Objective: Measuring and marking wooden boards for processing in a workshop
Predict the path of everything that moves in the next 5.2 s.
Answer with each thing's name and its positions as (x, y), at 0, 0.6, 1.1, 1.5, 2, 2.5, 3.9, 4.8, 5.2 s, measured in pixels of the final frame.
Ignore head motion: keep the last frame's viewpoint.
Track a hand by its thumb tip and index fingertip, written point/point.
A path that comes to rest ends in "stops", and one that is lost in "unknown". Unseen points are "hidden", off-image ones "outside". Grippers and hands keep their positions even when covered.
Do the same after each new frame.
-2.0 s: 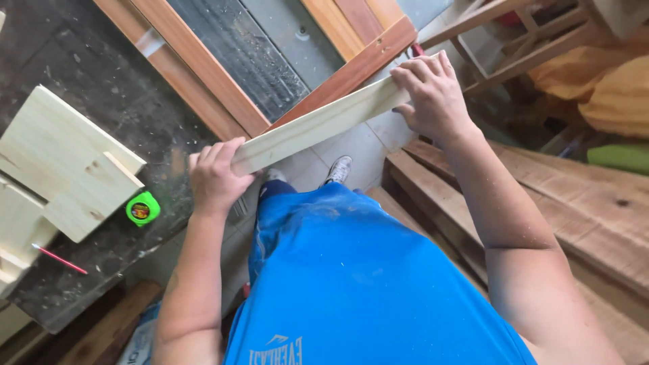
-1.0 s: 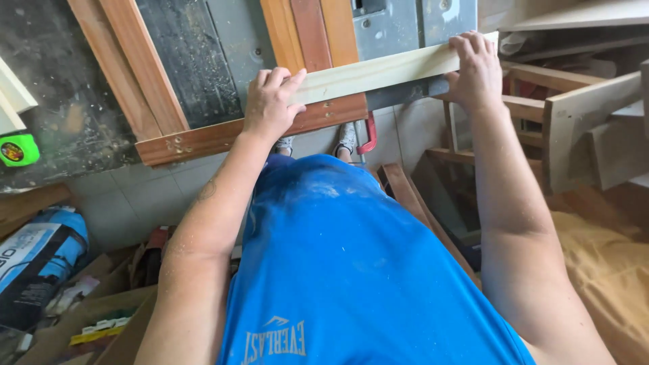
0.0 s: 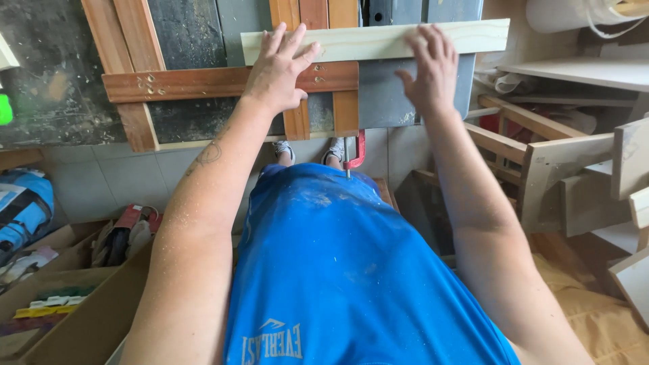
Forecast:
pale pine strip: (375, 43) (382, 29) (384, 20) (385, 9) (385, 2) outside outside (313, 66) (307, 79)
pale pine strip offcut: hidden hidden hidden hidden hidden hidden hidden (458, 55) (545, 93)
reddish wooden crosscut sled: (225, 51) (225, 42) (224, 31) (223, 24) (220, 18) (219, 14) outside (224, 48) (228, 15)
left hand: (306, 95)/(319, 45) (299, 82)/(324, 33) (299, 77)/(324, 23) (298, 66)/(324, 12) (296, 57)/(325, 5) (296, 52)/(326, 1) (296, 35)/outside (287, 97)/(329, 69) (286, 107)/(278, 58)
right hand: (396, 70)/(409, 36) (422, 47)/(428, 8) (410, 40)/outside (411, 30)/outside (413, 22)/outside (413, 19)/outside outside (432, 71)/(445, 31) (515, 102)/(551, 85)

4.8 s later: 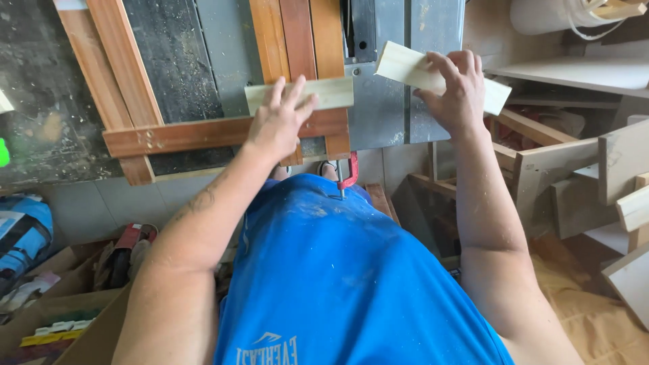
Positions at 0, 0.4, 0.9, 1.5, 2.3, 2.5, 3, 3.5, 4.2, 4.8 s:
pale pine strip: (302, 95) (297, 107) (288, 110) (285, 132) (245, 165) (229, 234) (37, 233) outside outside outside
pale pine strip offcut: (442, 78) (525, 118) outside hidden hidden hidden hidden hidden hidden hidden
reddish wooden crosscut sled: (215, 81) (217, 54) stops
left hand: (279, 126)/(318, 98) (279, 134)/(268, 90) (255, 129)/(250, 116) (260, 160)/(250, 155) (218, 211)/(213, 196) (201, 262)/(195, 248) (76, 271)/(32, 259) outside outside outside
right hand: (418, 93)/(428, 57) (497, 126)/(530, 111) (638, 145)/outside outside (321, 198)/(324, 185) (237, 235)/(240, 223) (48, 356)/(71, 325) outside outside (139, 203)/(149, 202)

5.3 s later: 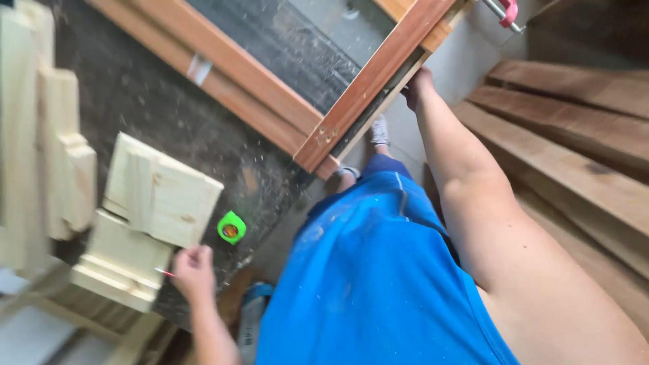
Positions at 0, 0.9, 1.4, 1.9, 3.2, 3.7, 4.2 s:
wide knotty pine board: (177, 203) (177, 203) (177, 203) (177, 203) (177, 203) (177, 203) (190, 208)
left hand: (204, 248)/(199, 250) (274, 233)/(269, 230) (283, 228)/(278, 225) (283, 220)/(278, 218) (279, 237)/(273, 235) (211, 251)/(198, 257) unknown
right hand: (412, 70)/(398, 63) (417, 63)/(406, 59) (409, 41)/(398, 40) (370, 56)/(363, 56) (372, 184)/(369, 181) (252, 213)/(246, 198) (202, 209)/(208, 203)

